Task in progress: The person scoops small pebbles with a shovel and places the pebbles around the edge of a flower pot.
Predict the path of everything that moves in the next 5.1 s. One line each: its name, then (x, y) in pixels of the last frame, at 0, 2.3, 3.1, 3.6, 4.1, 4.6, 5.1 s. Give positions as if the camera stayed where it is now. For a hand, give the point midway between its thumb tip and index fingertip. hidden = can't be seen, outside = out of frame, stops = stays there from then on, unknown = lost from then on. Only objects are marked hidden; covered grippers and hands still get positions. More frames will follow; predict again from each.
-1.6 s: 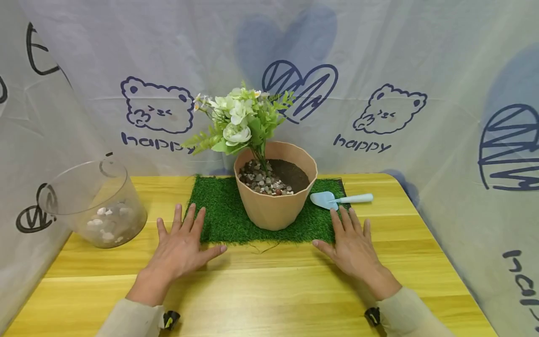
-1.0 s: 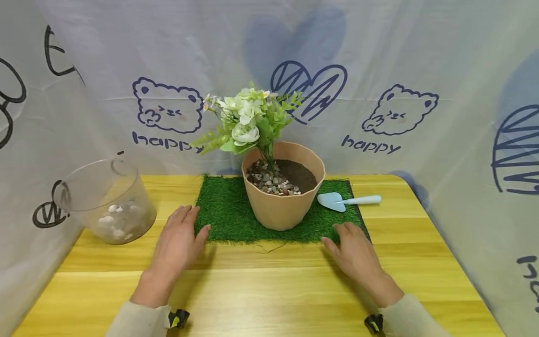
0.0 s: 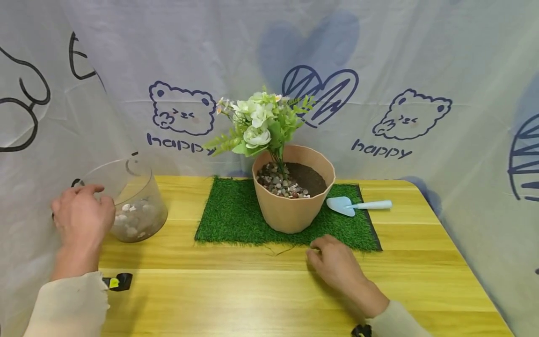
clear plastic container of pebbles: (126, 201) (151, 221) (172, 243) (191, 248) (219, 252) (247, 252) (274, 254)
left hand: (109, 190) (119, 205) (147, 216) (169, 217) (196, 218) (221, 220) (244, 222)
right hand: (305, 245) (289, 233) (262, 232) (252, 239) (258, 239) (279, 236) (301, 231)

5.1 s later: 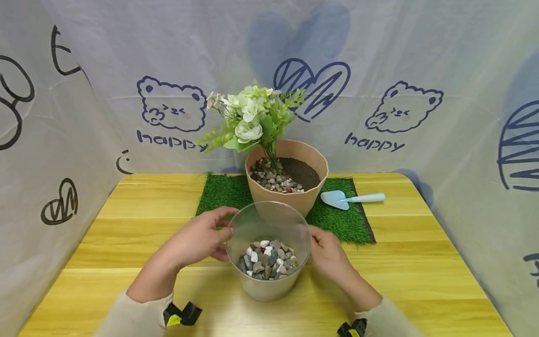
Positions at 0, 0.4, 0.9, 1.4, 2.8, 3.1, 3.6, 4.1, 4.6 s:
clear plastic container of pebbles: (269, 250) (282, 251) stops
left hand: (237, 219) (250, 219) (251, 218) stops
right hand: (295, 226) (304, 223) (305, 223) (305, 224) (325, 208) (328, 204) (338, 194) (347, 189) (353, 190)

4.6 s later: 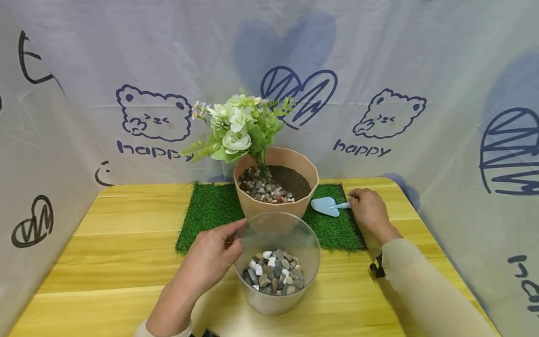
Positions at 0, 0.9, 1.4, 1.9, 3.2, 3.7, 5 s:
small light blue shovel: (339, 206) (338, 205) (338, 205) (344, 205) (302, 240) (287, 238) (279, 239)
right hand: (343, 195) (345, 204) (346, 207) (351, 208) (321, 234) (302, 238) (288, 242)

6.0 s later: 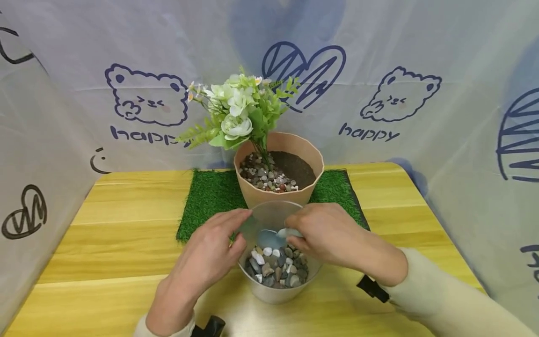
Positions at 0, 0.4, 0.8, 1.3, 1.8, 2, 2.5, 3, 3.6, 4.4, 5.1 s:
small light blue shovel: (281, 235) (281, 234) (281, 236) (286, 237) (285, 245) (286, 249) (286, 252) (285, 256) (284, 258) (287, 245) (306, 239)
scoop of small pebbles: hidden hidden hidden hidden hidden hidden hidden hidden (258, 268) (253, 255) (272, 245)
right hand: (290, 235) (288, 235) (290, 237) (297, 238) (294, 242) (295, 244) (287, 244) (288, 246) (295, 243) (307, 231) (333, 222)

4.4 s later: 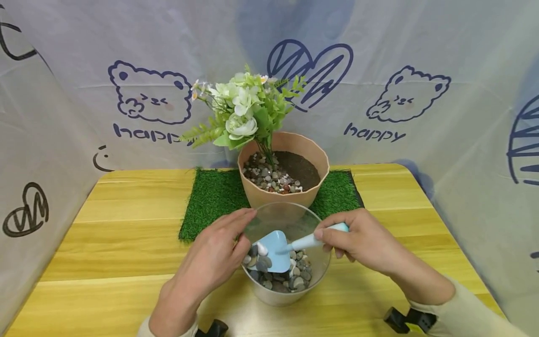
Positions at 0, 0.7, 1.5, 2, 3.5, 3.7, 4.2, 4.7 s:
small light blue shovel: (291, 247) (311, 242) (333, 161) (329, 161) (333, 172) (319, 212) (290, 230) (286, 235)
scoop of small pebbles: (257, 256) (276, 247) (301, 160) (302, 163) hidden (288, 178) stops
right hand: (312, 233) (338, 224) (354, 157) (345, 156) (362, 172) (341, 203) (301, 235) (297, 240)

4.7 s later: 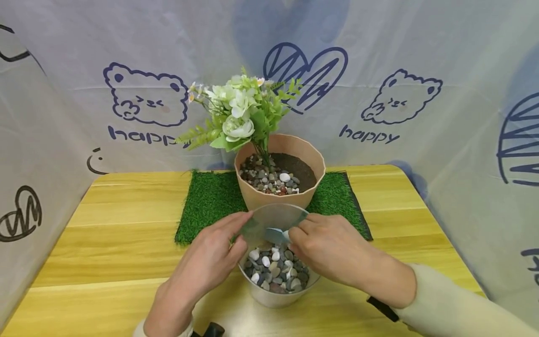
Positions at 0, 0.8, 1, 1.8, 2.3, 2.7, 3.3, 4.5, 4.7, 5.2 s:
small light blue shovel: (283, 236) (279, 240) (279, 239) (283, 252) (288, 258) (287, 262) (288, 261) (297, 254) (303, 252) (319, 225)
scoop of small pebbles: hidden hidden hidden hidden (270, 274) (264, 280) (259, 275) (258, 263) (264, 257) (279, 225)
right hand: (294, 241) (293, 241) (292, 240) (290, 250) (290, 250) (294, 250) (302, 247) (325, 236) (331, 234) (351, 213)

